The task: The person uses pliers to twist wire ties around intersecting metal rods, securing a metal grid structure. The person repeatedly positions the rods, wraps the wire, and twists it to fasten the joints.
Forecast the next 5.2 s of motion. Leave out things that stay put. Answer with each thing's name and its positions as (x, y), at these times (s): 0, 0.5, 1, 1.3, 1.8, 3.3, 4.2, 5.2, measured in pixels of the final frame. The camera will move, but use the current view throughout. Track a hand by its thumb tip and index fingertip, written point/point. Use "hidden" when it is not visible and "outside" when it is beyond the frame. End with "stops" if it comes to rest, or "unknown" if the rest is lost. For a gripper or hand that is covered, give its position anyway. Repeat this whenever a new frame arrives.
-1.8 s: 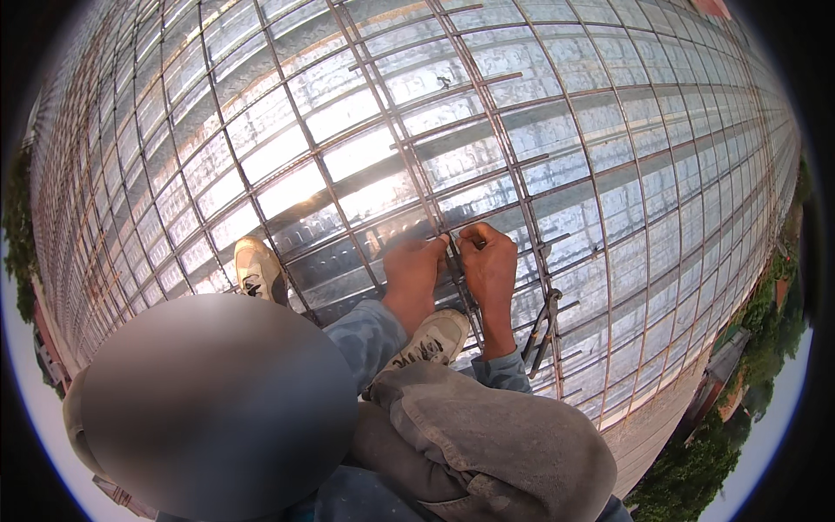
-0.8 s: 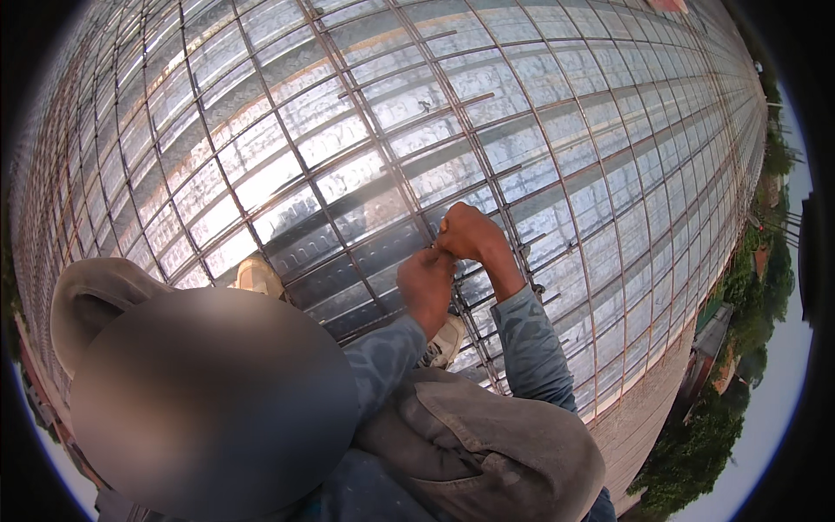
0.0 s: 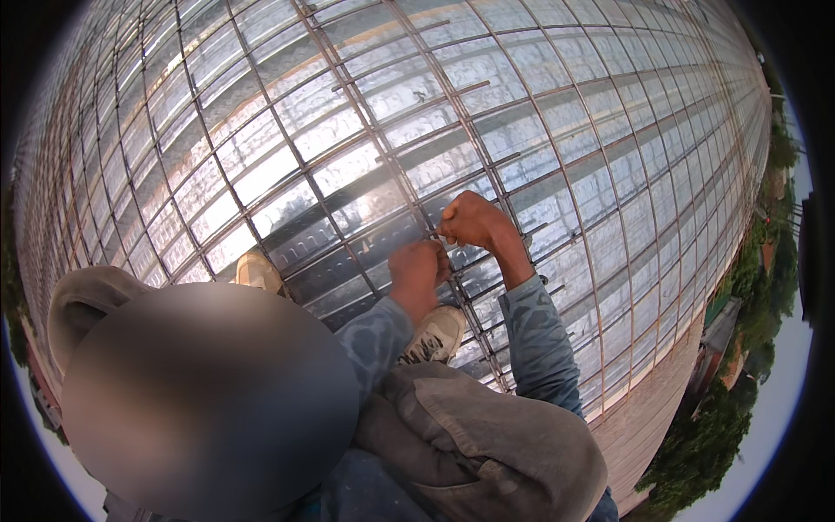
dark metal pliers: (532, 304) (532, 304) (532, 304) (532, 304) hidden (537, 314) (453, 211) (437, 211)
thin tie wire: (437, 239) (440, 230) (421, 231) (424, 232) (419, 227) hidden (446, 233) (438, 242)
left hand: (440, 243)/(442, 245) (429, 220)/(412, 224) (351, 183)/(357, 197) (350, 193)/(354, 206) (351, 199)/(353, 208) (440, 246)/(462, 236) (467, 245)/(474, 242) (478, 250)/(479, 248)
right hand: (443, 230)/(448, 236) (433, 238)/(440, 241) (433, 228)/(430, 237) (443, 243)/(439, 228) (431, 242)/(431, 238) (527, 342)/(551, 326) (512, 235)/(514, 209) (483, 251)/(494, 224)

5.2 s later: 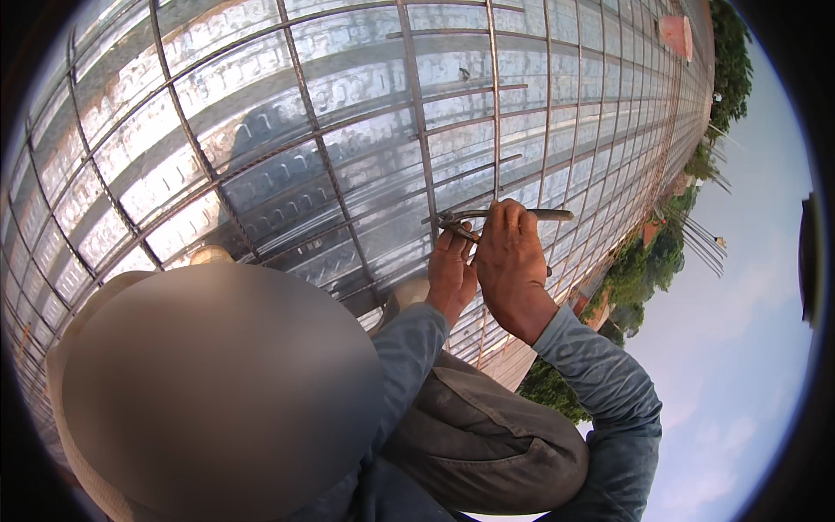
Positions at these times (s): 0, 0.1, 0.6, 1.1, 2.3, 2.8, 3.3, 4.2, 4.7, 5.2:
dark metal pliers: (488, 224) (485, 225) (482, 255) (486, 243) (495, 232) (484, 261) (482, 262) (498, 235) (502, 234) (477, 260)
left hand: (464, 230)/(463, 227) (465, 230)/(465, 227) (470, 232)/(493, 232) (489, 222)/(492, 231) (483, 206)/(489, 214) (470, 212)/(484, 216) (476, 213)/(489, 223) (480, 208)/(490, 216) (483, 206)/(492, 215) (471, 230)/(471, 246)
right hand: (494, 250)/(504, 226) (494, 252)/(503, 228) (483, 288)/(488, 279) (515, 269)/(519, 259) (528, 243)/(531, 237) (497, 290)/(507, 292) (500, 280)/(497, 281) (529, 246)/(533, 246) (529, 242)/(534, 241) (472, 298)/(475, 304)

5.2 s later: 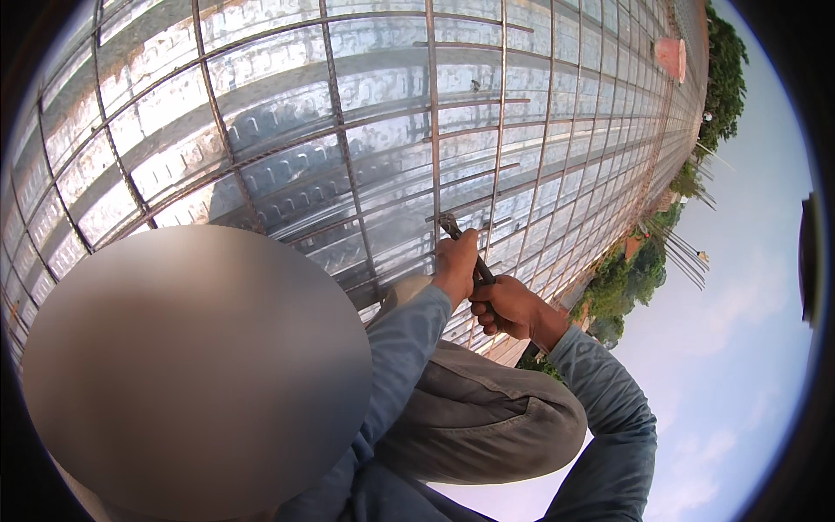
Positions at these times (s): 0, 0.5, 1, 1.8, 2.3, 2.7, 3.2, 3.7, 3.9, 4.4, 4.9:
dark metal pliers: (474, 261) (465, 270) (485, 244) (487, 262) (478, 256) (456, 248) (452, 258) stops
left hand: (469, 232)/(469, 248) (470, 226)/(471, 242) (481, 214)/(486, 227) (484, 226)/(488, 239) (507, 255)/(468, 254) (504, 188)/(469, 163) (475, 163)/(456, 144) (682, 42)/(644, 13) (713, 399)/(691, 342) outside unknown
right hand: (472, 295)/(474, 301) (457, 299)/(461, 306) (511, 269)/(519, 259) (494, 293)/(495, 300) (490, 304)/(481, 297) (506, 300)/(506, 280) (546, 406)/(563, 374) (524, 449)/(525, 428) (511, 451)/(506, 438) (568, 508)/(542, 499) (473, 501)/(465, 485)

